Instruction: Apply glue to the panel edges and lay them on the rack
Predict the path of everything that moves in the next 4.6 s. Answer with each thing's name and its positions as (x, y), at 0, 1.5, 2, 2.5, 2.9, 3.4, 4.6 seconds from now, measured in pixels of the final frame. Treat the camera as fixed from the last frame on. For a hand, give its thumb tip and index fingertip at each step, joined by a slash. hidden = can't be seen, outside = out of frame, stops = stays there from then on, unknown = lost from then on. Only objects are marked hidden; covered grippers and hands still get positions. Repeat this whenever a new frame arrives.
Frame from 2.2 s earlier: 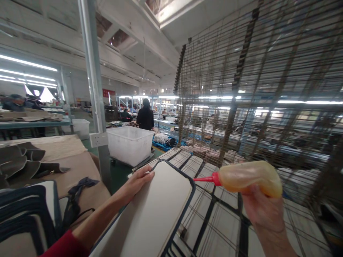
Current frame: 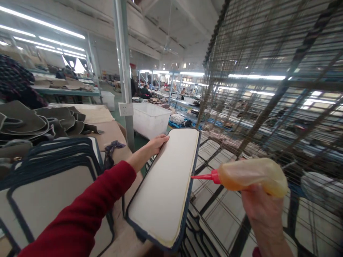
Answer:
glue squeeze bottle with red nozzle: hidden (244, 196) (229, 191) (217, 188) (211, 185) (253, 191) (286, 179)
white panel with dark blue trim: (166, 186) (171, 157) (181, 156) (202, 162) (190, 166) (178, 168) (175, 174)
left hand: (171, 138)/(169, 139) (155, 131)/(156, 132) (168, 150)/(169, 149) (160, 169)/(161, 165) (199, 154)/(202, 143) (190, 156)/(195, 152) (190, 160)/(199, 160)

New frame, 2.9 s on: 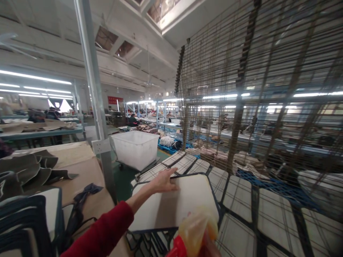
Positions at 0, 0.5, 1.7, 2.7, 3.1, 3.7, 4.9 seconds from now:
glue squeeze bottle with red nozzle: (196, 230) (240, 228) (260, 208) (268, 226) (278, 232) (281, 233) (239, 217)
white panel with dark blue trim: (174, 203) (161, 209) (151, 224) (144, 222) (144, 220) (155, 231) (155, 237)
left hand: (178, 187)/(180, 172) (168, 192)/(175, 185) (160, 205)/(173, 199) (155, 203)/(170, 197) (157, 200)/(168, 195) (163, 198)/(172, 192) (158, 195)/(163, 196)
right hand: (206, 228)/(196, 217) (246, 227)/(238, 216) (265, 214)/(266, 188) (271, 231)/(259, 199) (279, 236)/(280, 210) (280, 232)/(299, 224) (237, 219)/(247, 209)

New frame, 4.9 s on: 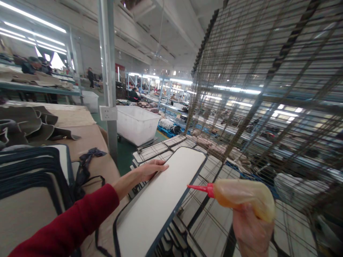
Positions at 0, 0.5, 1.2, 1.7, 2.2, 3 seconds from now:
glue squeeze bottle with red nozzle: (242, 196) (239, 198) (240, 206) (234, 213) (228, 220) (205, 212)
white panel with dark blue trim: (160, 198) (160, 200) (164, 194) (164, 187) (161, 180) (167, 188)
left hand: (171, 167)/(172, 169) (170, 165)/(168, 168) (171, 162)/(168, 164) (171, 158)/(168, 160) (167, 155)/(163, 156) (174, 163)/(177, 159)
right hand: (242, 196)/(250, 191) (238, 202)/(242, 194) (240, 210)/(243, 196) unknown

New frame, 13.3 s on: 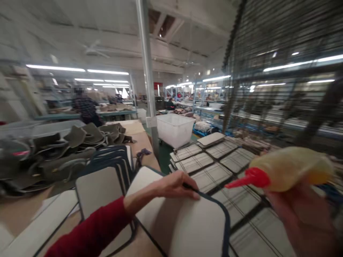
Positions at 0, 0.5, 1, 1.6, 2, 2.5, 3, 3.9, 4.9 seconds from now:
glue squeeze bottle with red nozzle: hidden (271, 172) (254, 173) (263, 176) (269, 182) (278, 185) (279, 189) (270, 199) (267, 206)
white panel with dark blue trim: (174, 218) (175, 199) (165, 199) (163, 200) (164, 198) (161, 195) (160, 201) (158, 207) (160, 197)
left hand: (205, 205)/(199, 203) (204, 202)/(205, 203) (193, 205)/(198, 206) (191, 200)/(195, 201) (192, 195)/(194, 196) (189, 184)/(185, 187) (186, 182)/(180, 184) (183, 179)/(177, 182) (181, 171)/(177, 175)

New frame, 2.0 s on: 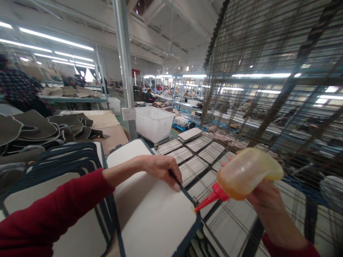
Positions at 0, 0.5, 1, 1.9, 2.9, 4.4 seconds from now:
glue squeeze bottle with red nozzle: (248, 173) (254, 175) (253, 178) (247, 188) (247, 195) hidden
white panel with dark blue trim: (150, 203) (146, 200) (145, 207) (142, 214) (143, 201) (146, 201)
left hand: (182, 195)/(182, 194) (178, 184)/(172, 186) (174, 181)/(167, 184) (170, 178)/(163, 181) (168, 169)/(162, 174) (163, 161)/(159, 165)
right hand: (252, 173)/(243, 154) (258, 179)/(255, 162) (255, 181)/(258, 163) (251, 191)/(251, 173) (250, 196)/(248, 178) unknown

